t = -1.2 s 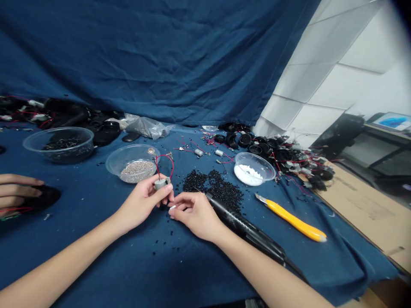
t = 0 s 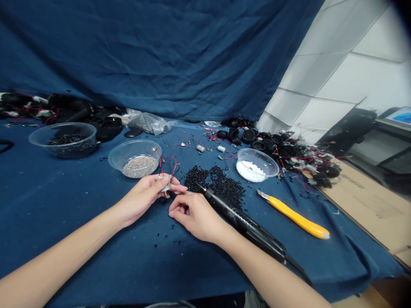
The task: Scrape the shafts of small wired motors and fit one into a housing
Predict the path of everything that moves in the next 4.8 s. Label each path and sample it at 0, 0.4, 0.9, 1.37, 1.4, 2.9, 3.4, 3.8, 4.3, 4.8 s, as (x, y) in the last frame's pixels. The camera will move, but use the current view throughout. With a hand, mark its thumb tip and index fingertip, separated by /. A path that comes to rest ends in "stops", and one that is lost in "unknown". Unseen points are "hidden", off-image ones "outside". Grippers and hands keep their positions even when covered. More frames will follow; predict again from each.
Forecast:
small silver motor with red wires: (166, 187) (167, 188) (172, 197) (168, 198) (168, 198) (176, 199) (181, 204) (177, 206) (174, 195) (182, 196)
left hand: (174, 175)/(179, 186) (176, 178)/(182, 187) (178, 201)/(180, 190) (185, 206)/(184, 201) (185, 205)/(184, 201) (187, 203)/(186, 199) (193, 212)/(191, 203) (184, 209)/(190, 186) (181, 200)/(182, 181) (182, 201)/(184, 192)
right hand: (172, 214)/(170, 218) (171, 216)/(169, 215) (166, 206)/(168, 199) (185, 180)/(188, 181) (188, 177)/(191, 178) (198, 179)/(195, 170) (213, 181)/(203, 176) (176, 199)/(192, 208) (174, 197)/(174, 211) (182, 184)/(185, 205)

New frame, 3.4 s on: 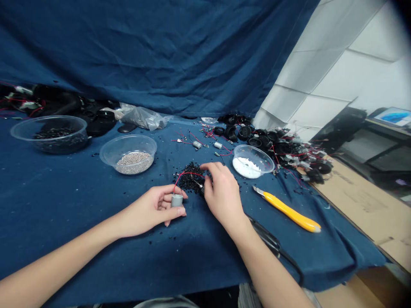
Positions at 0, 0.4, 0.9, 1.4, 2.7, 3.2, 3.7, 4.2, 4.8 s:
small silver motor with red wires: (177, 200) (172, 202) (170, 192) (178, 194) (180, 188) (186, 189) (184, 187) (183, 188) (178, 202)
tiny white plastic piece: (172, 210) (172, 210) (172, 210) (172, 210) (172, 210) (172, 209) (171, 203) (170, 195) (164, 181)
left hand: (189, 208)/(187, 199) (180, 206)/(186, 182) (177, 197)/(178, 178) (178, 197)/(180, 188) (170, 184)/(167, 186) (174, 213)/(172, 212) (180, 198)/(174, 203) (177, 192)/(177, 187) (170, 179)/(168, 180)
right hand: (209, 177)/(199, 172) (171, 195)/(188, 204) (170, 193)/(169, 208) (178, 180)/(181, 202) (179, 180)/(185, 203) (185, 178)/(191, 200) (186, 177)/(190, 199) (188, 178)/(191, 200) (167, 202)/(183, 213)

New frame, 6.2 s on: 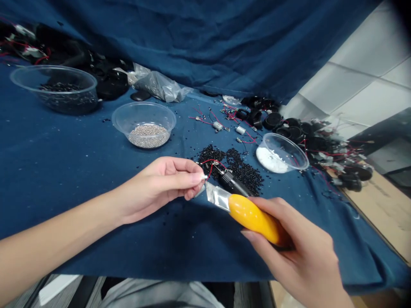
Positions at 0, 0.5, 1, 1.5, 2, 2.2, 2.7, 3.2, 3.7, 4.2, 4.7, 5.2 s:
tiny white plastic piece: (205, 177) (207, 178) (207, 177) (209, 177) (209, 177) (209, 178) (209, 183) (213, 188) (210, 185) (203, 181) (198, 179) (199, 175)
yellow utility knife: (252, 216) (248, 214) (248, 213) (248, 214) (248, 214) (247, 214) (246, 217) (247, 224) (247, 222) (246, 217) (243, 216) (249, 216)
left hand: (210, 179)/(204, 185) (210, 181)/(205, 187) (209, 181)/(206, 188) (210, 181)/(206, 187) (211, 181)/(205, 187) (210, 184)/(206, 189) (210, 187)/(206, 193) (210, 191)/(204, 198) (212, 190)/(205, 197) (212, 186)/(206, 192) (212, 185)/(204, 188) (209, 181)/(201, 186)
right hand: (249, 227)/(250, 209) (241, 225)/(244, 205) (242, 224)/(244, 204) (240, 225)/(242, 206) (241, 225)/(242, 205) (239, 225)/(241, 205) (241, 229)/(243, 209) (242, 236)/(244, 212) (242, 234)/(244, 213) (241, 228)/(243, 210) (238, 227)/(240, 209) (247, 228)/(250, 208)

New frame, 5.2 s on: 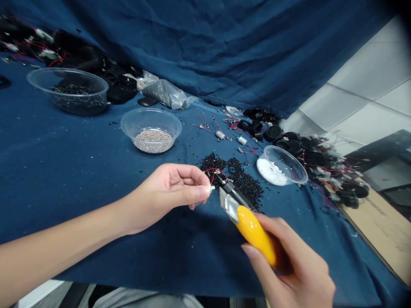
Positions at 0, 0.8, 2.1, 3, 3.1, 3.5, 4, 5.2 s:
yellow utility knife: (253, 229) (243, 235) (237, 233) (239, 238) stops
right hand: (250, 242)/(253, 222) (236, 248)/(242, 228) (229, 248)/(237, 228) (229, 253)/(237, 230) stops

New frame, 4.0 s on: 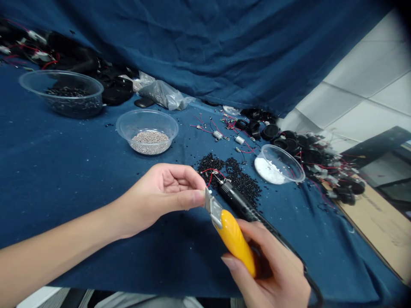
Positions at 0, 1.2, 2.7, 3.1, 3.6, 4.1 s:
yellow utility knife: (234, 237) (234, 238) (239, 239) (235, 241) (235, 241) (241, 242)
right hand: (225, 252)/(233, 229) (225, 254)/(233, 229) (229, 253)/(237, 230) (226, 256)/(235, 232) (227, 256)/(235, 232) (232, 259)/(239, 233)

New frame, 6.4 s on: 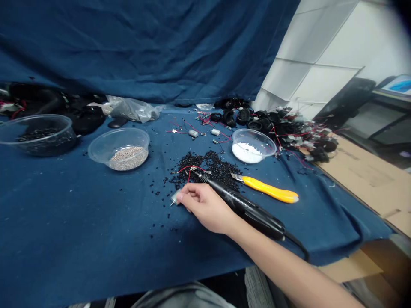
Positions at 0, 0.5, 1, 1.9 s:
small silver motor with red wires: (176, 198) (178, 196) (178, 196) (187, 173)
right hand: (177, 196)/(179, 206) (183, 199)/(183, 207) (167, 184)/(188, 195) (184, 163)/(182, 165)

